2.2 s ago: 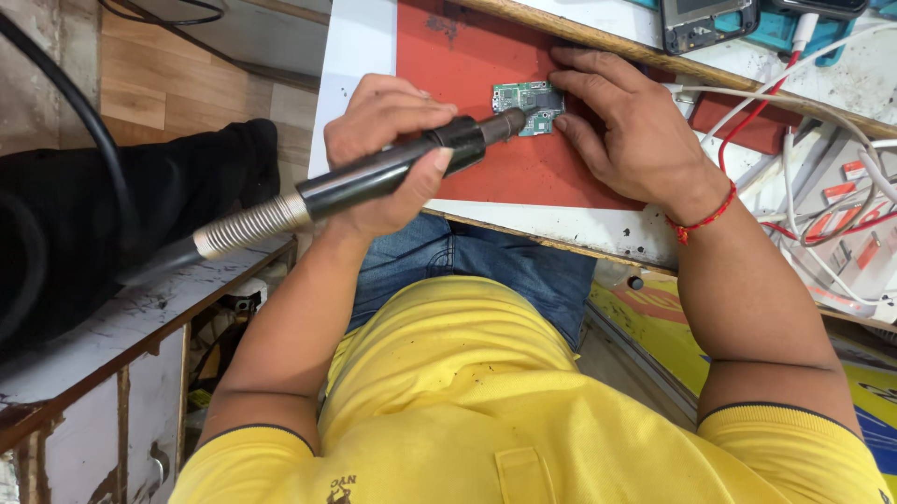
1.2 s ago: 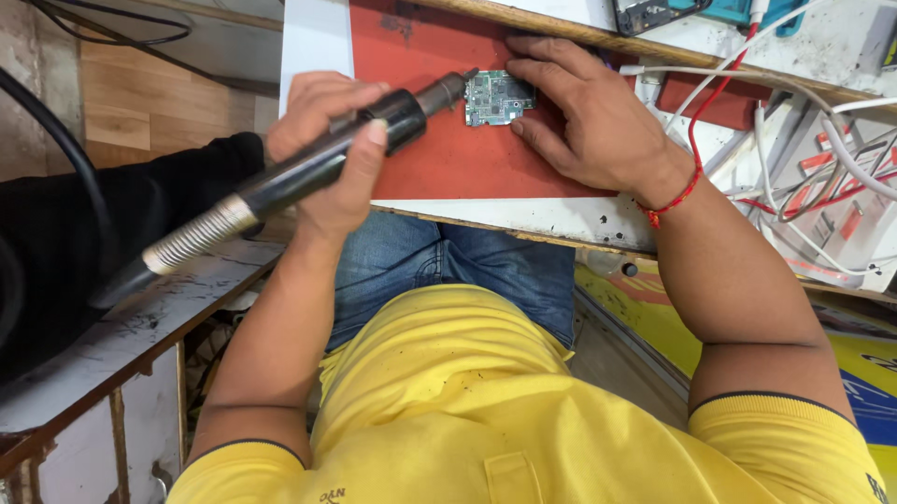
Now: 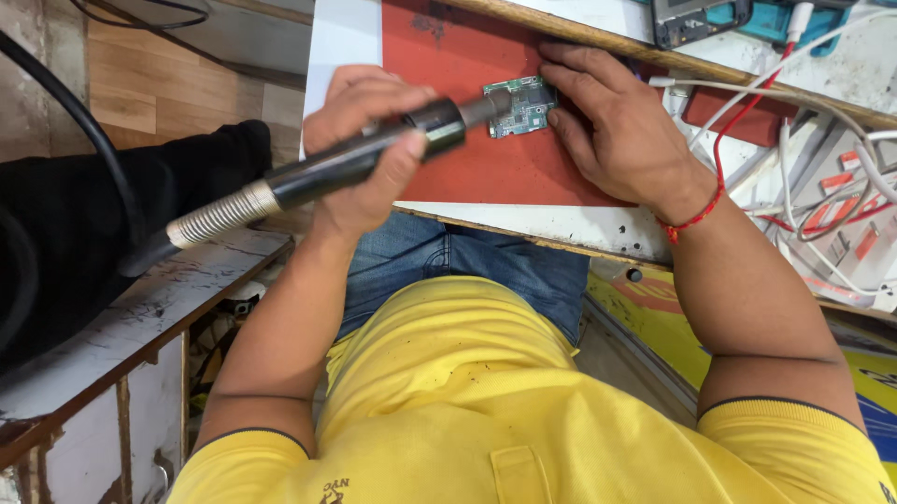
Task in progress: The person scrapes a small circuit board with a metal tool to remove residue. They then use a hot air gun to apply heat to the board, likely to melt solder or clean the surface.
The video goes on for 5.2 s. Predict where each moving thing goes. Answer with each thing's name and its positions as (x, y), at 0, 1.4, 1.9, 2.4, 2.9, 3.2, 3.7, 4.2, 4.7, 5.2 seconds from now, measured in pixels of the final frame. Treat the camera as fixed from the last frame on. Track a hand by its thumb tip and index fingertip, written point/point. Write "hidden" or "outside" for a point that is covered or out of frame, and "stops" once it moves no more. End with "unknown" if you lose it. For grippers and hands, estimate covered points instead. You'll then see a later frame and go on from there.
black hot air gun: (339, 167) (347, 170) (347, 182) (360, 181) (364, 194) (350, 179) (342, 162) (338, 165) (356, 175) (358, 179)
left hand: (427, 142)/(421, 101) (430, 145)/(424, 103) (431, 150)/(425, 109) (436, 153)/(433, 111) (440, 158)/(437, 117) (437, 158)/(431, 118) (430, 136)/(423, 100) (424, 132)/(418, 94) (441, 144)/(437, 109) (446, 162)/(442, 126)

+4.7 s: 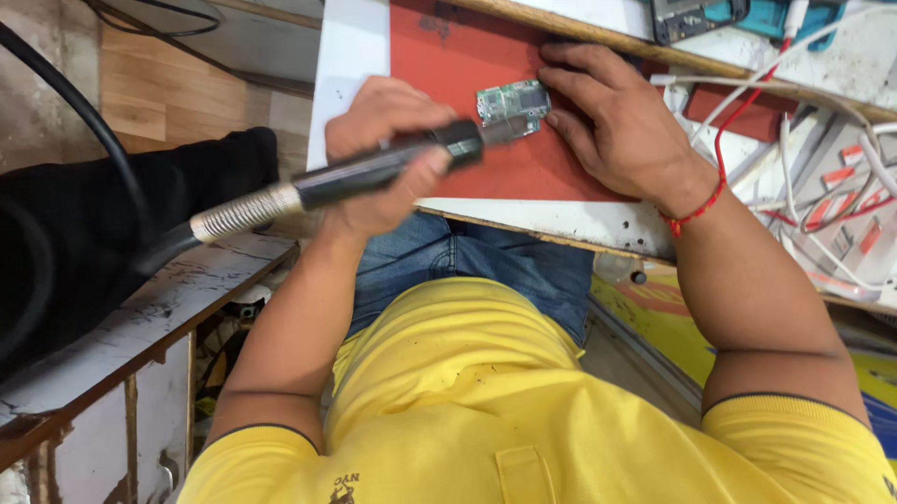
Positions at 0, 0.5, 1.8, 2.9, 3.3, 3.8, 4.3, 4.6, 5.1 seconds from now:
black hot air gun: (359, 174) (361, 178) (326, 160) (339, 165) (325, 173) (346, 169) (345, 177) (340, 176) (341, 186)
left hand: (441, 143)/(437, 109) (446, 160)/(442, 125) (406, 149)/(403, 109) (419, 137)/(407, 97) (411, 137)/(401, 102) (435, 150)/(422, 103) (439, 152)/(425, 107) (426, 143)/(415, 101) (429, 157)/(420, 114)
right hand: (551, 119)/(543, 72) (552, 117)/(543, 69) (550, 144)/(547, 71) (555, 114)/(549, 63) (547, 113)/(540, 63) stops

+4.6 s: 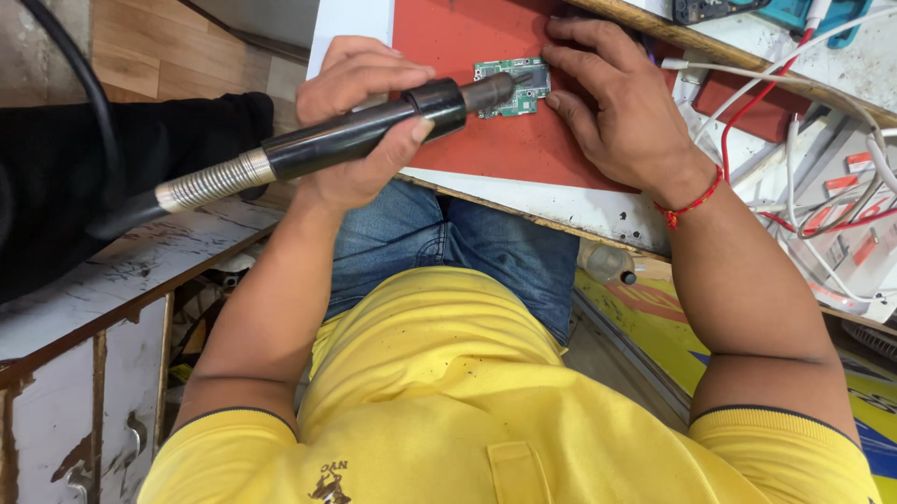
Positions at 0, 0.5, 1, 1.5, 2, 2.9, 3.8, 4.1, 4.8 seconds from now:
black hot air gun: (334, 141) (334, 152) (316, 136) (345, 130) (346, 130) (317, 126) (321, 133) (312, 127) (388, 168)
left hand: (424, 114)/(415, 70) (426, 129)/(420, 84) (414, 112)/(404, 71) (433, 116)/(420, 76) (439, 117)/(428, 69) (409, 106)/(403, 64) (404, 101)/(393, 63) (401, 99)/(394, 63) (481, 154)/(466, 88)
right hand: (553, 100)/(550, 56) (549, 101)/(554, 47) (547, 110)/(551, 47) (557, 99)/(558, 50) (544, 109)/(542, 55) (557, 88)/(563, 42) (557, 87)/(556, 43) (554, 90)/(554, 44) (496, 164)/(509, 82)

